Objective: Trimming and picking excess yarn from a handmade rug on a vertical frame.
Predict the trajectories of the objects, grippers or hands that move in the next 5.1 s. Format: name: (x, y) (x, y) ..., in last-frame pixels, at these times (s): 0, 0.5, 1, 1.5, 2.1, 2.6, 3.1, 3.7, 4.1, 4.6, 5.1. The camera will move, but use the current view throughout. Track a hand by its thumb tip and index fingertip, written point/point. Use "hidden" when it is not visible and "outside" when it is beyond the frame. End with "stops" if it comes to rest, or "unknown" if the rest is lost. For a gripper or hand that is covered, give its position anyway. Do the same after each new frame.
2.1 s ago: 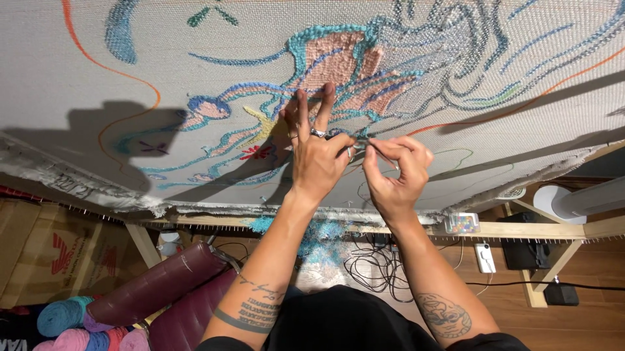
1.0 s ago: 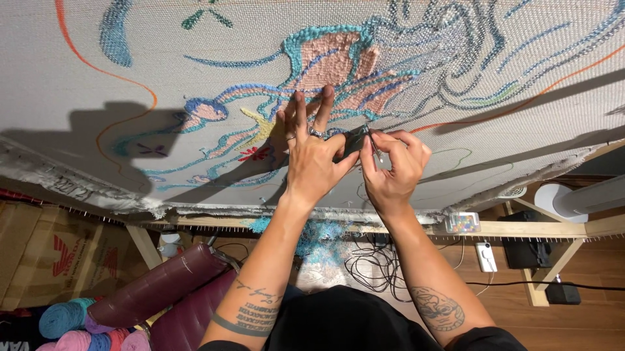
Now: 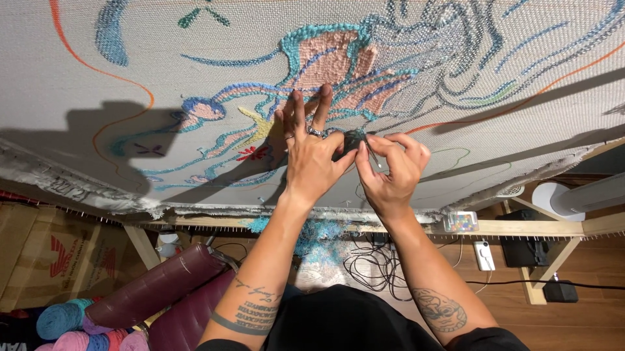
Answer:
thin metal needle tool: (372, 153) (370, 160) (370, 150) (369, 162) (358, 164) (366, 151) (376, 161) (364, 165) (372, 158) (364, 150) (369, 156)
left hand: (356, 151)/(338, 152) (353, 150)/(337, 151) (358, 147)/(358, 136) (357, 142)/(367, 113) (347, 149)/(366, 113) (353, 145)/(363, 116) (348, 148)/(344, 146) (350, 148)/(351, 132) (352, 133)/(351, 132) (345, 145)/(355, 119) (348, 143)/(360, 113)
right hand: (361, 141)/(365, 143) (359, 149)/(363, 151) (361, 137)/(365, 141) (358, 149)/(362, 156) (345, 151)/(348, 154) (357, 137)/(359, 140) (363, 148)/(369, 151) (352, 156)/(357, 159) (362, 146)/(368, 147) (355, 137)/(358, 141) (360, 143)/(365, 147)

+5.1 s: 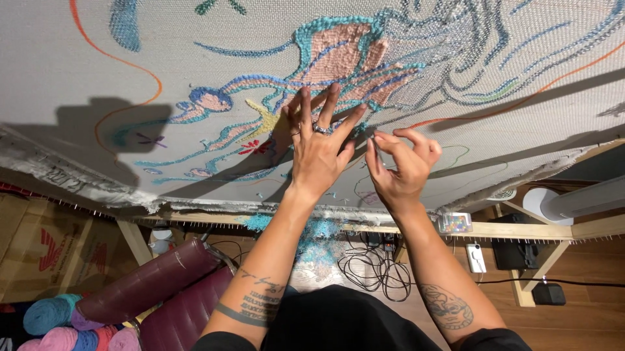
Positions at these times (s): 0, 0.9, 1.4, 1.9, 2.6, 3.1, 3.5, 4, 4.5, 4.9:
thin metal needle tool: (376, 151) (369, 145) (373, 151) (369, 150) (367, 150) (364, 151) (362, 155) (365, 146) (360, 149) (358, 144)
left hand: (353, 138)/(368, 108) (352, 140)/(366, 109) (351, 140)/(367, 109) (350, 141)/(366, 109) (349, 142)/(367, 109) (348, 142)/(365, 110) (343, 141)/(358, 109) (345, 142)/(360, 110) (344, 142)/(358, 111) (343, 145)/(353, 116)
right hand: (368, 138)/(373, 143) (364, 132)/(368, 135) (368, 138)/(371, 141) (363, 138)/(365, 143) (363, 137)/(364, 140) (356, 143)/(360, 144) (357, 142)/(359, 145) (362, 149)/(363, 145) (362, 153)/(364, 160) (357, 141)/(360, 146)

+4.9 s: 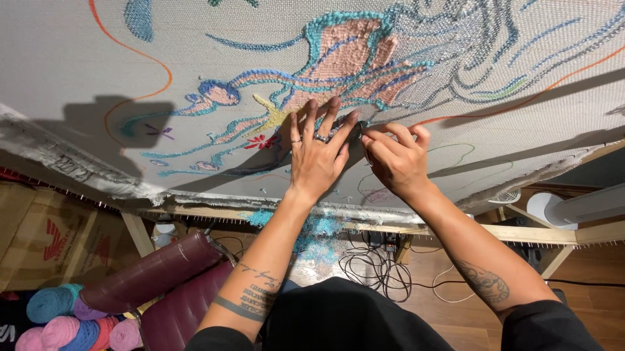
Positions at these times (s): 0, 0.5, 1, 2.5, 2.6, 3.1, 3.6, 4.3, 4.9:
thin metal needle tool: (364, 141) (366, 145) (361, 157) (373, 134) (374, 135) (374, 134) (371, 144) (366, 138) (364, 141)
left hand: (348, 143)/(360, 114) (348, 141)/(359, 114) (347, 142)/(359, 115) (351, 142)/(363, 117) (352, 142)/(364, 117) (352, 140)/(363, 116) (354, 140)/(363, 118) (353, 134)/(354, 124) (353, 135)/(352, 126)
right hand: (363, 138)/(366, 144) (365, 144)/(365, 145) (361, 159)/(366, 167) (374, 139)/(375, 144) (374, 140)/(377, 146) (373, 141)/(375, 145) (373, 146)/(373, 152) (366, 139)/(368, 146) (366, 145)/(366, 146)

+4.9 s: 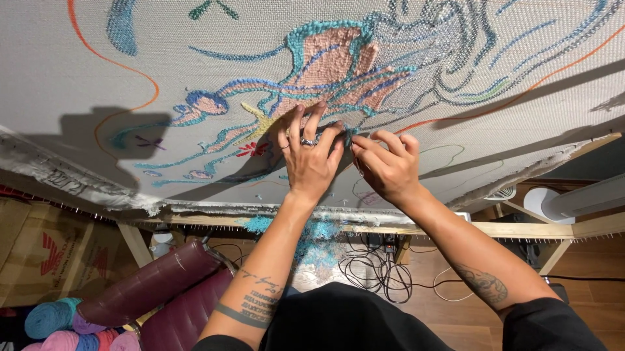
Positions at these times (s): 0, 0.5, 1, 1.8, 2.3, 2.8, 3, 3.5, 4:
thin metal needle tool: (352, 144) (359, 151) (354, 145) (381, 160) (392, 165) stops
left hand: (342, 138)/(340, 129) (343, 139)/(341, 129) (345, 139)/(343, 129) (355, 127)/(352, 124) (348, 144)/(348, 140) (350, 157)/(342, 149) (358, 138)/(355, 132) (357, 137)/(354, 133) (367, 156)/(368, 148)
right hand: (353, 149)/(353, 150) (359, 149)/(364, 157) (355, 142)/(357, 153) (374, 152)/(378, 157) (382, 149)/(389, 153) (382, 153)/(390, 153) (379, 152)/(387, 153) (377, 151)/(386, 150) (374, 161)/(381, 156)

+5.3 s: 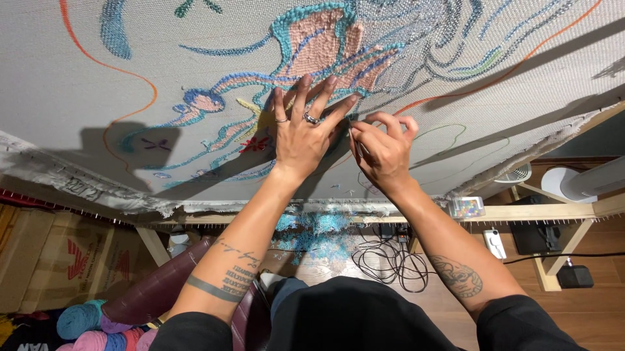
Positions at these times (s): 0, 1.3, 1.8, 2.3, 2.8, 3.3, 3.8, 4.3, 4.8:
thin metal needle tool: (352, 134) (368, 134) (363, 139) (380, 143) (372, 136) (362, 134) (364, 148) (367, 135) (364, 136)
left hand: (333, 117)/(357, 97) (339, 119)/(357, 98) (344, 123)/(354, 102) stops
right hand: (346, 130)/(351, 135) (361, 123)/(362, 130) (353, 129)/(359, 133) (368, 131)/(372, 136) (362, 122)/(366, 127) (352, 125)/(359, 129) (354, 138)/(356, 144) (356, 124)/(359, 128) (353, 127)/(362, 131)

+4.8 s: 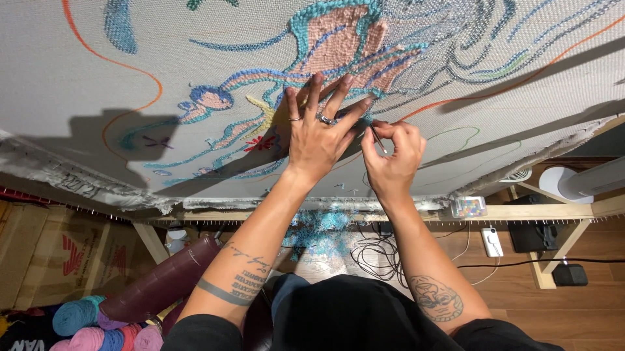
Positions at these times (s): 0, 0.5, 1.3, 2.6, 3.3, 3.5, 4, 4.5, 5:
thin metal needle tool: (378, 138) (393, 152) (385, 143) (374, 137) (375, 139) (394, 146) (372, 141) (404, 144) (418, 151)
left hand: (356, 127)/(371, 101) (361, 127)/(371, 102) (345, 135)/(345, 136) (351, 151)/(340, 139) (359, 137)/(342, 135) (360, 138)/(343, 134) (357, 139)/(343, 135) (364, 132)/(351, 124) (363, 125)/(360, 121)
right hand: (366, 129)/(375, 133) (381, 146)/(389, 152) (374, 138)/(380, 139) (364, 129)/(370, 132) (365, 129)/(371, 134) (384, 135)/(389, 138) (362, 133)/(371, 137) (391, 133)/(397, 139) (409, 145)/(414, 146)

